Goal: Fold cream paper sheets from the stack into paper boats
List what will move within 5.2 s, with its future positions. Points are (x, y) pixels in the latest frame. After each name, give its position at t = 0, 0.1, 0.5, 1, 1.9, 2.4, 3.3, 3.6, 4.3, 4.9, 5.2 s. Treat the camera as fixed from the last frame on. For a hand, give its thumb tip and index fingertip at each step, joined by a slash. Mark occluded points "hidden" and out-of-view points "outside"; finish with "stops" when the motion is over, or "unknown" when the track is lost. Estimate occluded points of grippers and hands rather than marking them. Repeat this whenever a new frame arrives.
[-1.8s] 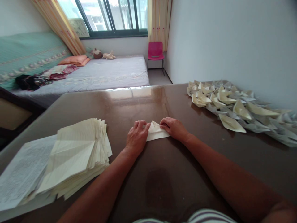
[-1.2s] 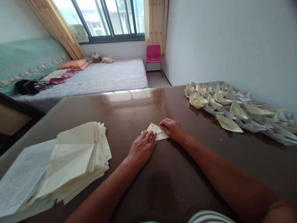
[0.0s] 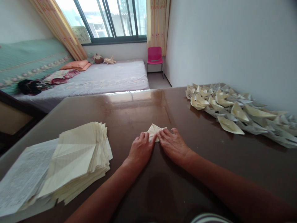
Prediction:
folded cream paper sheet: (155, 132) (155, 132) (156, 133) (157, 134) (154, 141) (152, 142) (154, 142) (155, 143) (153, 128) (157, 140) (157, 142)
left hand: (151, 142)/(155, 134) (150, 142)/(154, 134) (149, 140)/(151, 136) (149, 138)/(149, 139) (152, 135)/(152, 132) (149, 134)/(151, 130) (154, 135)/(156, 135) (154, 136)/(154, 137) (142, 128)/(142, 126) (153, 134)/(155, 134) (154, 134)/(154, 135)
right hand: (164, 139)/(160, 136) (163, 140)/(159, 136) (164, 130)/(168, 129) (166, 133)/(166, 130) (158, 133)/(157, 134) (157, 135)/(156, 133) (156, 135)/(156, 136) (156, 136)/(157, 139) (164, 126)/(163, 129) (156, 136)/(152, 128) (156, 137)/(154, 137)

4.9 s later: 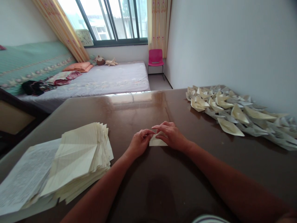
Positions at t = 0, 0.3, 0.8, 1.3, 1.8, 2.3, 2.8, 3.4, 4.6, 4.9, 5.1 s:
folded cream paper sheet: (157, 141) (157, 142) (159, 140) (158, 140) (156, 135) (158, 132) (158, 133) (158, 134) (156, 132) stops
left hand: (153, 135)/(155, 135) (154, 135)/(155, 136) (155, 137)/(155, 137) (154, 137)/(152, 140) (146, 133)/(149, 131) (153, 141)/(149, 129) (149, 141)/(153, 139) (154, 143)/(157, 136) (147, 139)/(148, 140) (149, 138)/(150, 140) (148, 135)/(148, 137)
right hand: (156, 137)/(152, 129) (156, 138)/(154, 138) (157, 134)/(156, 135) (157, 134)/(156, 136) (159, 131)/(158, 131) (168, 130)/(163, 128) (168, 132)/(162, 129) (169, 134)/(160, 131) (168, 135)/(164, 135) (167, 134)/(164, 134) (166, 132)/(164, 132)

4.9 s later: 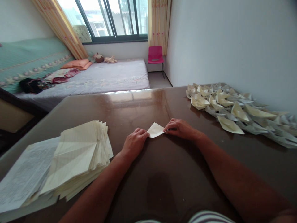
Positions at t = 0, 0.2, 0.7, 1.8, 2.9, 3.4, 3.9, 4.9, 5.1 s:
left hand: (148, 137)/(150, 139) (148, 133)/(148, 135) (147, 132)/(145, 133) (154, 140)/(158, 132) (151, 140)/(154, 133) (150, 138)/(149, 139) (152, 137)/(151, 128) (153, 132)/(153, 130) (155, 134)/(159, 131)
right hand: (166, 132)/(164, 132) (166, 130)/(164, 130) (164, 127)/(165, 128) (163, 129)/(161, 128) (163, 138)/(161, 135) (163, 130)/(165, 129) (159, 135)/(159, 133) (159, 133)/(159, 136) (158, 133)/(159, 136)

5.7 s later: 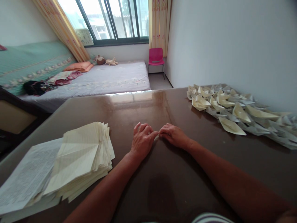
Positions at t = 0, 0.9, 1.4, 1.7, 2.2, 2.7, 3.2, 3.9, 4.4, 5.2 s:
folded cream paper sheet: (157, 136) (155, 127) (156, 127) (157, 135) (157, 137) (159, 137) (159, 137) (159, 137) (157, 128) (154, 130)
left hand: (156, 135)/(159, 134) (146, 131)/(147, 127) (146, 129)/(147, 130) (153, 134)/(155, 135) (154, 135)/(156, 135) (158, 137)/(157, 137) (158, 138)/(157, 138) (159, 139)/(156, 140) (151, 133)/(150, 137) (150, 133)/(149, 138)
right hand: (160, 135)/(160, 137) (165, 128)/(165, 131) (164, 129)/(164, 126) (158, 134)/(157, 133) (159, 137)/(156, 136) (161, 133)/(161, 136) (159, 135)/(160, 137) (160, 136)/(160, 137) (162, 129)/(158, 125) (160, 135)/(155, 131)

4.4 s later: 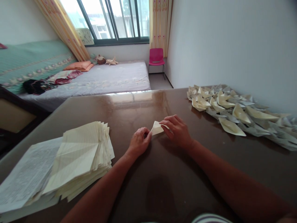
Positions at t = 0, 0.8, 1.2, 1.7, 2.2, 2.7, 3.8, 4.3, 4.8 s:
folded cream paper sheet: (157, 128) (154, 131) (155, 130) (155, 131) (157, 132) (156, 136) (157, 139) stops
left hand: (151, 133)/(149, 137) (149, 133)/(148, 138) (153, 134)/(149, 140) (152, 135)/(150, 140) (160, 138)/(152, 130) (152, 136)/(154, 129) (150, 139)/(152, 136) (150, 141)/(152, 142) (152, 143)/(152, 144)
right hand: (161, 129)/(158, 125) (160, 135)/(155, 131) (161, 133)/(155, 128) (160, 133)/(157, 131) (160, 133)/(158, 131) (157, 136)/(155, 132) (162, 137)/(159, 136) (166, 140)/(160, 140) (161, 139)/(154, 135)

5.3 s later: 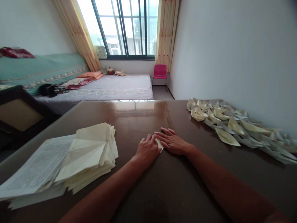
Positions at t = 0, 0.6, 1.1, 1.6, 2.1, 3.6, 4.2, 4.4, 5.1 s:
folded cream paper sheet: (159, 144) (161, 146) (157, 157) (158, 154) (158, 155) (159, 155) (159, 154) (159, 154) (162, 160)
left hand: (160, 149)/(157, 143) (161, 148)/(164, 141) (157, 167)/(158, 151) (156, 162)/(156, 153) (153, 158)/(155, 156) (154, 156)/(157, 155) (151, 161)/(157, 154) (151, 160)/(157, 155) (155, 165)/(160, 163)
right hand: (161, 143)/(154, 136) (162, 143)/(156, 135) (158, 154)/(155, 142) (165, 162)/(159, 149) (164, 157)/(161, 157) (161, 149)/(158, 148) (172, 161)/(162, 153) (167, 156)/(165, 152) (164, 155)/(164, 153)

